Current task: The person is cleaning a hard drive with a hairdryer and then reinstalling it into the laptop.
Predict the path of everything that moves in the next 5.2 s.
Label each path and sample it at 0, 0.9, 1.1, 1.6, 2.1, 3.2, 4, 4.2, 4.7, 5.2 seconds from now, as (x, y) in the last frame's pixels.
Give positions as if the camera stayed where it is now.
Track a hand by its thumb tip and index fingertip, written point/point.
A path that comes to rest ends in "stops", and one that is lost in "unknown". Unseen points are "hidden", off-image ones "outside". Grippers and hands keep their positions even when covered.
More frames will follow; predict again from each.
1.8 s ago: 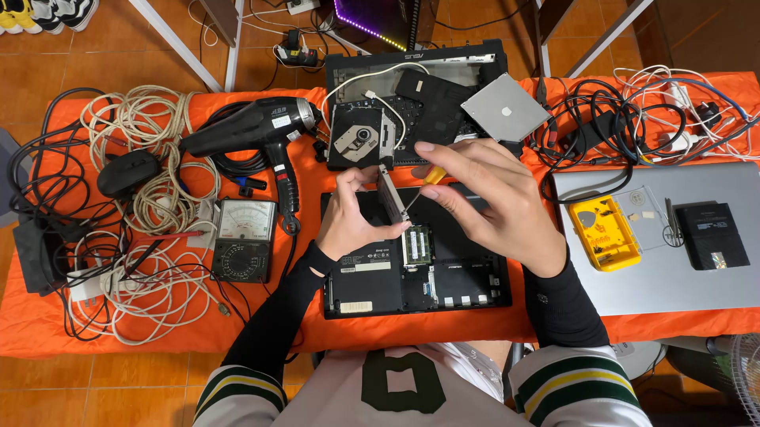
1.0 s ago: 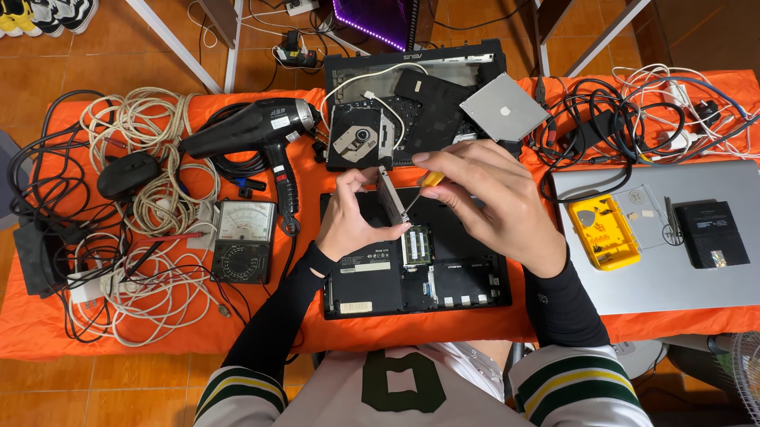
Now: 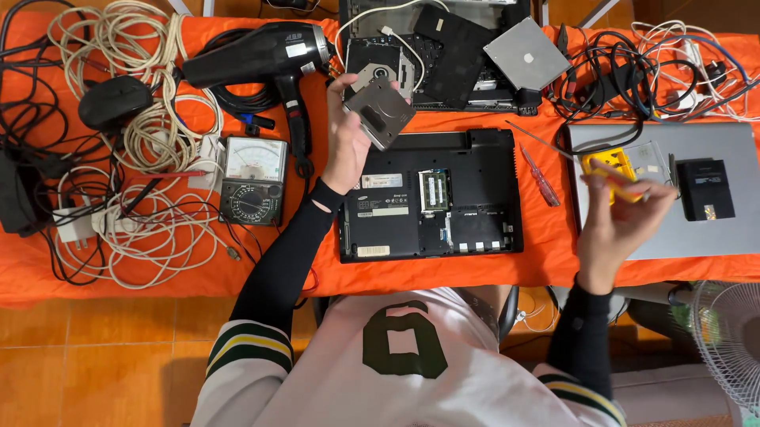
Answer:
silver hard drive with white label: (380, 111) (370, 111) (382, 115) (441, 145) (446, 154) (331, 88) (314, 89) (325, 94) (355, 115) (362, 122)
yellow-handled screwdriver: (591, 165) (535, 196) (533, 185) (541, 190) (541, 190) (541, 190) (541, 190) (541, 190) hidden hidden
left hand: (355, 114)/(358, 78) (335, 101)/(362, 87) (350, 99)/(381, 83) (416, 124)/(450, 132) (421, 143)/(440, 141) (288, 75)/(335, 65) (273, 78)/(325, 58) (281, 81)/(335, 63) (317, 94)/(369, 79) (330, 95)/(381, 87)
right hand: (597, 177)/(625, 190) (532, 201)/(543, 193) (536, 189)/(548, 180) (459, 174)/(474, 148) (466, 168)/(450, 162) (479, 108)/(485, 84) (573, 78)/(579, 68) (537, 90)/(562, 68) (508, 92)/(506, 80) (500, 91)/(503, 76)

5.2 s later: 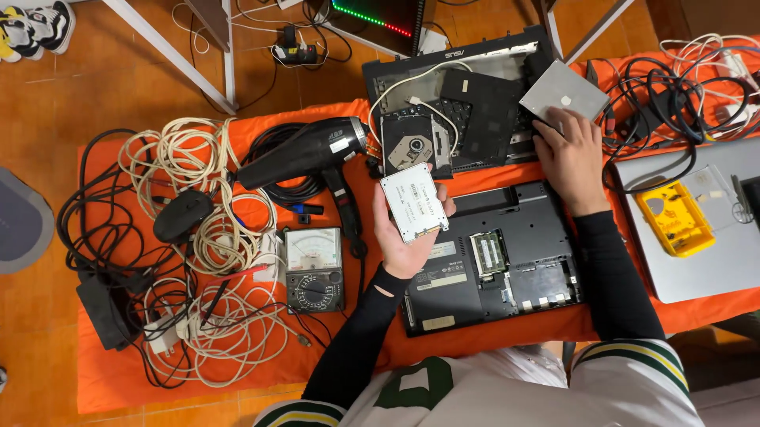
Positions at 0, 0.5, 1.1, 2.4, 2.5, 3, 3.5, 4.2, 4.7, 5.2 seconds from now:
silver hard drive with white label: (414, 203) (414, 201) (431, 204) (436, 207) (438, 202) (445, 190) (298, 183) (225, 214) (227, 197) (345, 176)
black hairdryer: (311, 149) (311, 149) (311, 149) (311, 149) (311, 149) (311, 149) (311, 149) (306, 148) (428, 141) (550, 171)
left hand: (379, 181)/(429, 168) (377, 181)/(428, 165) (396, 183)/(454, 175) (404, 186)/(455, 172) (403, 185)/(452, 169) (465, 229)/(431, 152) (345, 183)/(257, 181) (238, 219)/(190, 227) (214, 220)/(191, 190) (335, 192)/(330, 156)
right hand: (536, 139)/(538, 124) (532, 139)/(535, 129) (532, 146)/(533, 132) (526, 142)/(529, 133) (526, 143)/(529, 134) (533, 138)/(534, 132) (487, 165)/(482, 147) (313, 181)/(319, 170) (427, 199)/(431, 181) (520, 209)/(516, 204)

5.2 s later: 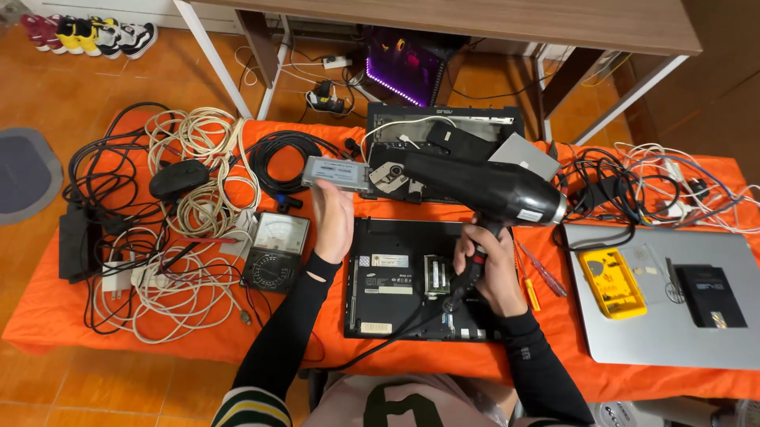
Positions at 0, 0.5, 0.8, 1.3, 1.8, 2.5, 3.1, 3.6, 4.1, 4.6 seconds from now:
silver hard drive with white label: (336, 174) (345, 174) (349, 176) (355, 177) (353, 176) (351, 174) (354, 176) (356, 178) stops
black hairdryer: (493, 192) (499, 183) (507, 188) (500, 193) stops
left hand: (323, 182)/(328, 157) (340, 182)/(330, 159) (349, 185)/(333, 161) (384, 199)/(338, 159) (388, 198)/(333, 163) (380, 194)/(332, 166) (385, 196)/(335, 165) (388, 201)/(338, 165) (383, 208)/(343, 157) (374, 208)/(349, 158)
right hand: (470, 228)/(469, 225) (472, 231)/(471, 229) (474, 236)/(472, 236) (468, 243)/(467, 240) stops

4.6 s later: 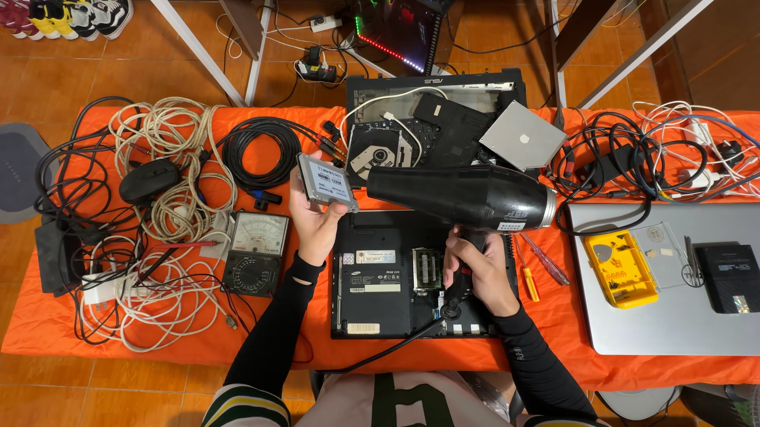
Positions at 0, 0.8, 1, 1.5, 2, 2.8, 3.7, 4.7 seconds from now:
left hand: (344, 212)/(316, 156) (339, 211)/(316, 154) (340, 211)/(316, 154) (342, 208)/(316, 154) (343, 206)/(317, 154) (343, 205)/(320, 154) (353, 204)/(320, 154) (361, 196)/(314, 152)

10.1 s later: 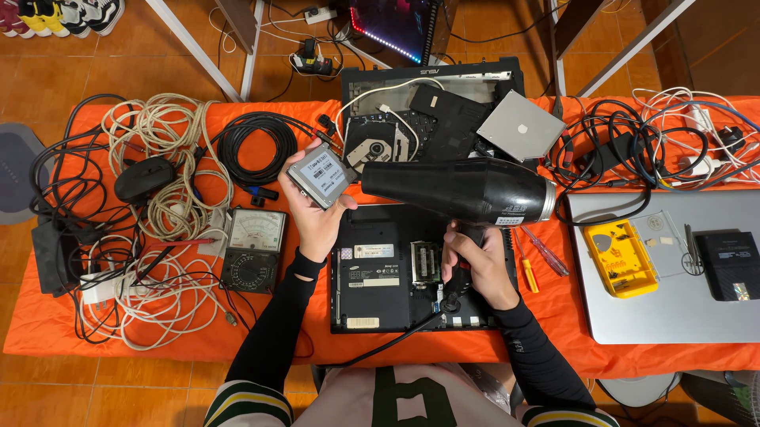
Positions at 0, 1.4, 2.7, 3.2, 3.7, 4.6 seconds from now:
silver hard drive with white label: (322, 174) (328, 177) (337, 158) (340, 160) (337, 174) (335, 177)
left hand: (355, 192)/(306, 154) (366, 201)/(313, 155) (362, 183)/(321, 148) (359, 180)/(326, 139) (305, 172)/(336, 155) (298, 167)/(338, 152)

